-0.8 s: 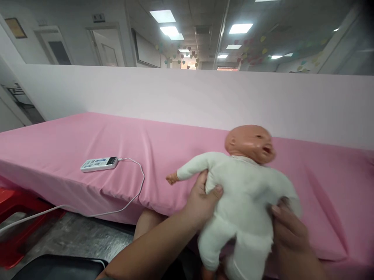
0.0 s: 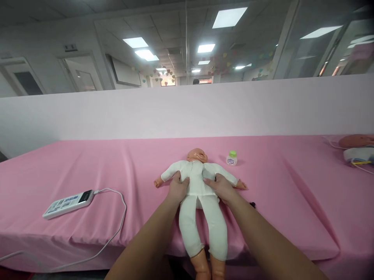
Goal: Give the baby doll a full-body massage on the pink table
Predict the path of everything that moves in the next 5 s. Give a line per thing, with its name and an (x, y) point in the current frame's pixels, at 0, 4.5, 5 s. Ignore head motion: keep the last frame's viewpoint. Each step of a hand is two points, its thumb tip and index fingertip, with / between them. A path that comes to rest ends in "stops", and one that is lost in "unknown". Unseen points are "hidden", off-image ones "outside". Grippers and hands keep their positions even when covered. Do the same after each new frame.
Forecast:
left hand: (189, 178)/(187, 178) (188, 181)/(181, 178) (186, 160)/(186, 153)

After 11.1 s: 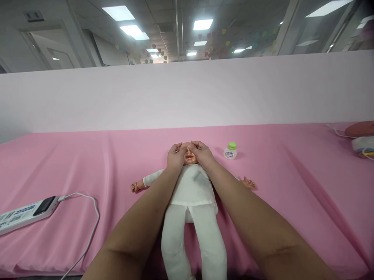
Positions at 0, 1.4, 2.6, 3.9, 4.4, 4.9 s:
left hand: (185, 147)/(182, 144) (187, 160)/(179, 149) (183, 159)/(178, 150) (180, 155)/(179, 149) (187, 159)/(181, 151) (178, 155)/(178, 150)
right hand: (189, 147)/(190, 142) (192, 160)/(196, 146) (194, 158)/(194, 148) (196, 153)/(194, 148) (189, 161)/(195, 148) (197, 153)/(195, 148)

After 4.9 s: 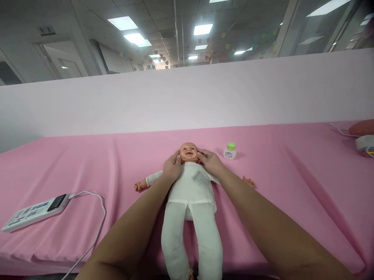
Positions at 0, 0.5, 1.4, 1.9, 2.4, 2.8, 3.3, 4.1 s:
left hand: (179, 155)/(179, 151) (188, 160)/(182, 151) (189, 159)/(183, 154) (179, 155)/(179, 152) (187, 159)/(179, 151) (182, 157)/(180, 151) (177, 155)/(177, 150) (224, 141)/(232, 148)
right hand: (197, 153)/(195, 148) (190, 161)/(195, 151) (189, 161)/(195, 151) (196, 154)/(195, 149) (191, 160)/(196, 151) (197, 156)/(195, 150) (205, 155)/(204, 154) (227, 152)/(226, 140)

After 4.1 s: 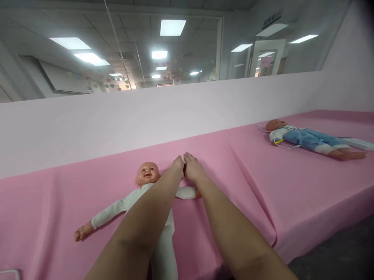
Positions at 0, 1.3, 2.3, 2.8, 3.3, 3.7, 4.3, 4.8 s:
left hand: (182, 157)/(190, 161) (111, 192)/(136, 185) (100, 194)/(123, 185) (108, 194)/(134, 185) (105, 194)/(132, 184) (134, 216)/(141, 200) (135, 220)/(141, 203) (134, 262)/(151, 229)
right hand: (186, 167)/(184, 155) (106, 251)/(116, 204) outside/(109, 222) (114, 251)/(122, 204) outside/(107, 216) (145, 239)/(136, 218) (147, 225)/(145, 200) (160, 205)/(160, 188)

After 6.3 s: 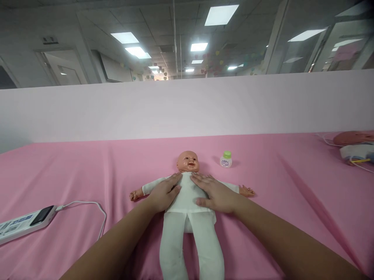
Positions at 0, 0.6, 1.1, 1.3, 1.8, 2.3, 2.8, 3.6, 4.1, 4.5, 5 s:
left hand: (180, 186)/(181, 174) (188, 217)/(202, 212) (186, 191)/(190, 177) (182, 186)/(183, 173) unknown
right hand: (195, 203)/(190, 177) (202, 189)/(197, 176) (201, 194)/(196, 179) (202, 195)/(196, 179) (200, 235)/(180, 218) (195, 195)/(190, 178) (199, 187)/(196, 178) (199, 194)/(196, 179) (194, 234)/(176, 220) (193, 200)/(188, 179) (208, 187)/(206, 176)

